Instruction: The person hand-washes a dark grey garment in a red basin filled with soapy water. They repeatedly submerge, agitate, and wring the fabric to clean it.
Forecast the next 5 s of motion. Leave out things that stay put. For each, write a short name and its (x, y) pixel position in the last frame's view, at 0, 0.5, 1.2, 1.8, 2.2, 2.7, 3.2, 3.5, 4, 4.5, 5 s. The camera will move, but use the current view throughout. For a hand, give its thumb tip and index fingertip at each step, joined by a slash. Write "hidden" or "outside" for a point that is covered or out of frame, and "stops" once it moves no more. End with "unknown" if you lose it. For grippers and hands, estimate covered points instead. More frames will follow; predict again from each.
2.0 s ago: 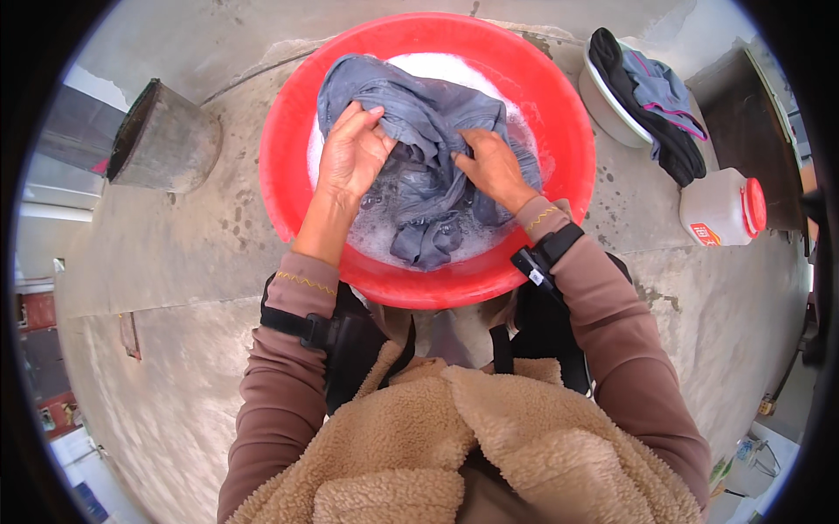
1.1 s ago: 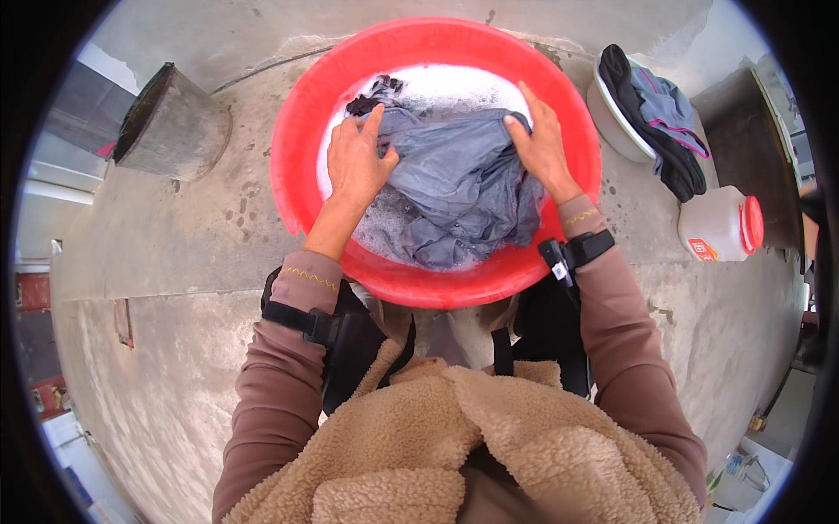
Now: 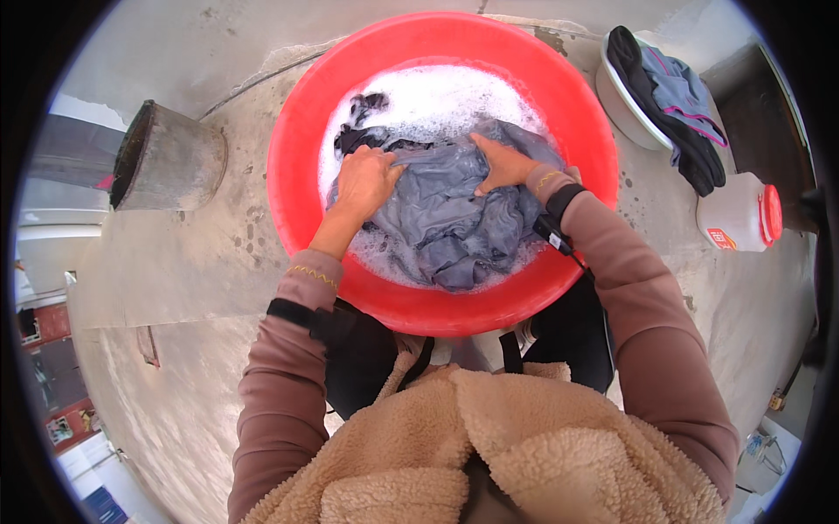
dark grey garment: (450, 203) (455, 210) (496, 207) (467, 212) (481, 205) (471, 212) (472, 198) (461, 190) (452, 207) (448, 203) (462, 212)
left hand: (396, 169)/(389, 165) (377, 134)/(412, 142) (414, 148)/(437, 150) (432, 149)/(464, 159) (456, 211)/(453, 161) (390, 136)/(413, 137) (441, 201)/(426, 165) (405, 144)/(414, 141) (420, 176)/(419, 169) (405, 149)/(406, 141) (398, 145)/(410, 158)
right hand: (471, 185)/(467, 142) (455, 183)/(448, 140) (394, 198)/(412, 175) (449, 133)/(474, 119) (485, 135)/(484, 135) (483, 149)/(485, 117) (507, 111)/(511, 115) (505, 121)/(518, 114) (452, 183)/(453, 156) (455, 181)/(456, 142) (438, 172)/(448, 130)

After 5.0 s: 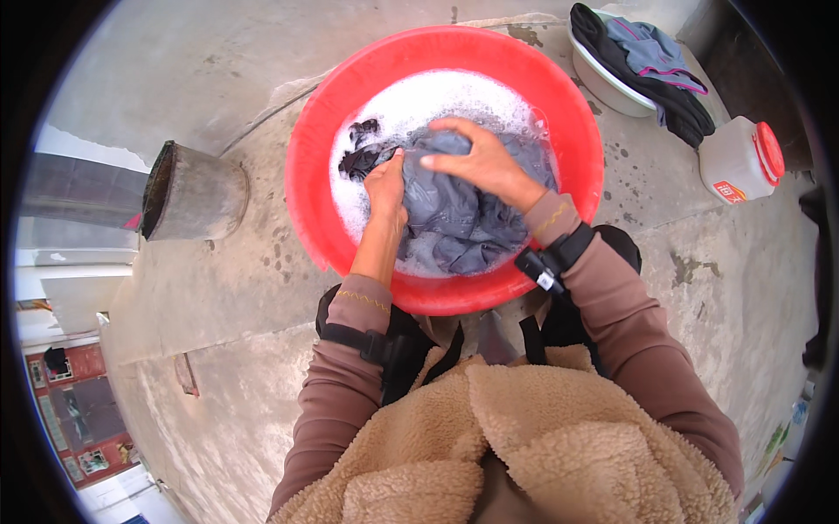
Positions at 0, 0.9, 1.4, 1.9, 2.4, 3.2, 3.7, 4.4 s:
dark grey garment: (461, 199) (497, 187) (467, 196) (462, 205) (460, 191) (466, 165) (477, 176) (472, 207)
left hand: (397, 150)/(410, 161) (416, 157)/(432, 161) (420, 152)/(436, 161) (384, 135)/(405, 159) (406, 154)/(427, 165) (352, 179)/(346, 166) (443, 177)/(433, 166) (428, 200)/(423, 188)
right hand: (428, 162)/(433, 126) (418, 164)/(432, 167) (450, 143)/(459, 141) (439, 169)/(434, 176) (462, 125)/(451, 133) (538, 70)/(529, 77) (502, 111)/(523, 76) (433, 183)/(443, 158)

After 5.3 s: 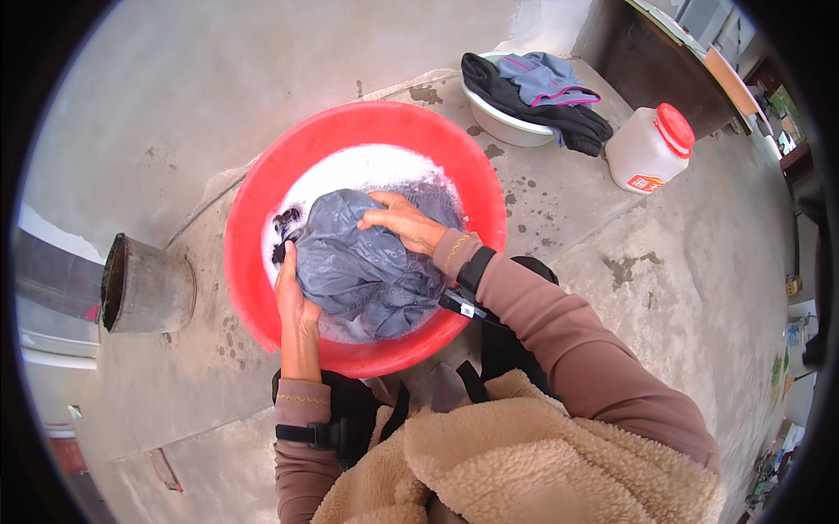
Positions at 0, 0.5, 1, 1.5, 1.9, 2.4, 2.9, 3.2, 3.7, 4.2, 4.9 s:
dark grey garment: (374, 262) (374, 267) (389, 245) (397, 250) (392, 255) (375, 254) (374, 259) (387, 257) (401, 219) (384, 235) (382, 251)
left hand: (293, 239)/(315, 232) (305, 240)/(318, 241) (315, 231)/(332, 231) (329, 242)/(343, 241) (323, 241)/(336, 240) (301, 228)/(336, 224) (307, 232)/(321, 225) (320, 233)/(344, 229) (365, 262)/(343, 237) (315, 236)/(325, 231) (352, 269)/(337, 260)
right hand: (360, 224)/(353, 213) (326, 229)/(337, 201) (318, 264)/(327, 249) (339, 231)/(351, 230) (333, 226)/(346, 221) (371, 174)/(374, 193) (382, 230)/(419, 211) (384, 252)/(396, 236) (429, 144)/(414, 140) (436, 149)/(446, 135) (400, 197)/(403, 168)

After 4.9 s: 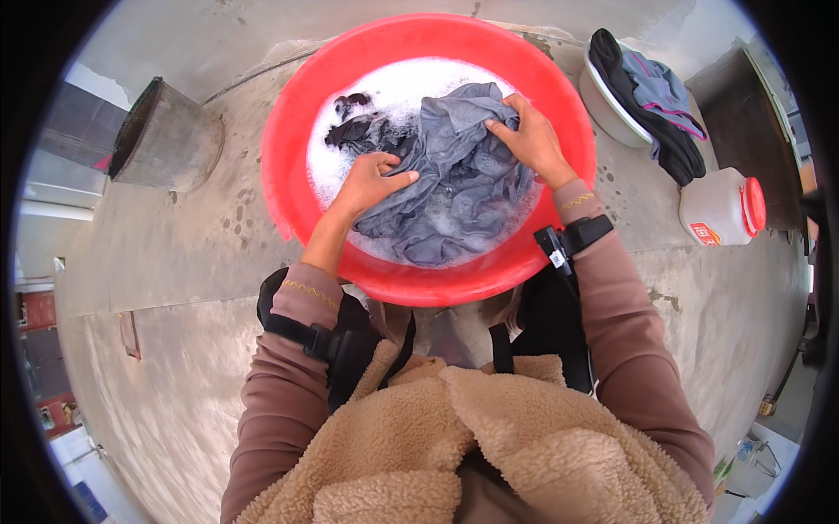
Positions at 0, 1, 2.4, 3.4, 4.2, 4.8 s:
dark grey garment: (450, 173) (436, 193) (454, 181) (445, 181) (453, 184) (450, 160)
left hand: (410, 179)/(394, 164) (385, 199)/(387, 182) (437, 140)/(434, 127) (393, 135)/(409, 135) (394, 127)/(411, 128) (407, 120)/(413, 117)
right hand: (493, 126)/(507, 100) (432, 188)/(411, 153) (465, 116)/(462, 110) (421, 119)/(434, 107) (415, 121)/(428, 99) (496, 81)/(477, 85)

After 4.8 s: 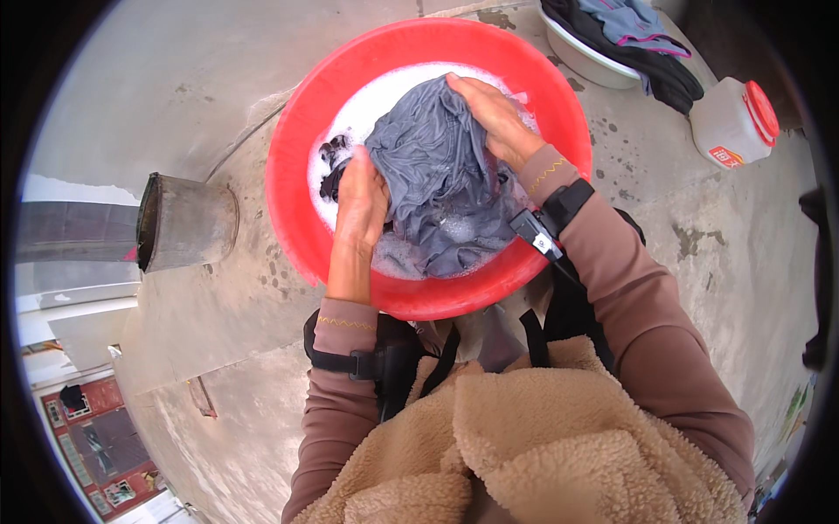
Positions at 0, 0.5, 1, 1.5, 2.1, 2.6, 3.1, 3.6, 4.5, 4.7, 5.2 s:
dark grey garment: (437, 170) (408, 161) (443, 192) (441, 193) (424, 169) (438, 165) (453, 181) (441, 193) (445, 194) (447, 191) (439, 196)
left hand: (378, 149)/(389, 140) (289, 181)/(290, 166) (382, 231)/(393, 186) (376, 208)/(383, 195) (346, 163)/(327, 128) (383, 159)/(385, 140) (399, 155)/(410, 153) (383, 149)/(391, 147) (419, 156)/(415, 181) (406, 157)/(413, 176) (351, 141)/(388, 147)
right hand: (451, 77)/(438, 87) (446, 101)/(449, 87) (439, 233)/(419, 182) (429, 221)/(422, 167) (443, 121)/(433, 106) (445, 99)/(445, 85) (408, 111)/(417, 118) (397, 148)/(411, 125) (406, 234)/(405, 206) (398, 231)/(411, 189) (408, 199)/(415, 155)

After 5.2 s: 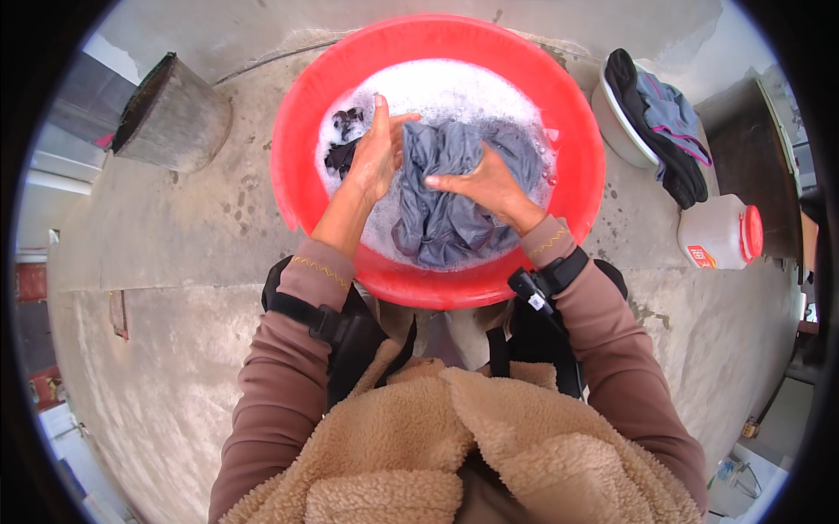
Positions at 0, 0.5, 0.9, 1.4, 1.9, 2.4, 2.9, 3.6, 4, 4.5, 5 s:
dark grey garment: (456, 190) (477, 161) (470, 172) (456, 177) (497, 171) (488, 186) (478, 191) (481, 166) (482, 166) (482, 161) (477, 168)
left hand: (398, 102)/(424, 124) (368, 125)/(360, 117) (394, 111)/(431, 130) (414, 110)/(441, 108) (386, 113)/(400, 126) (468, 161)/(466, 157) (464, 159)/(451, 162) (388, 108)/(408, 100) (438, 136)/(427, 118) (434, 143)/(421, 88) (435, 142)/(415, 105)
right hand: (430, 180)/(447, 143) (525, 151)/(529, 121) (518, 174)/(506, 147) (475, 154)/(479, 152) (566, 115)/(557, 113) (507, 139)/(494, 131) (488, 154)/(483, 144) (565, 116)/(562, 113) (560, 109)/(554, 103) (570, 107)/(562, 101) (540, 124)/(546, 112)

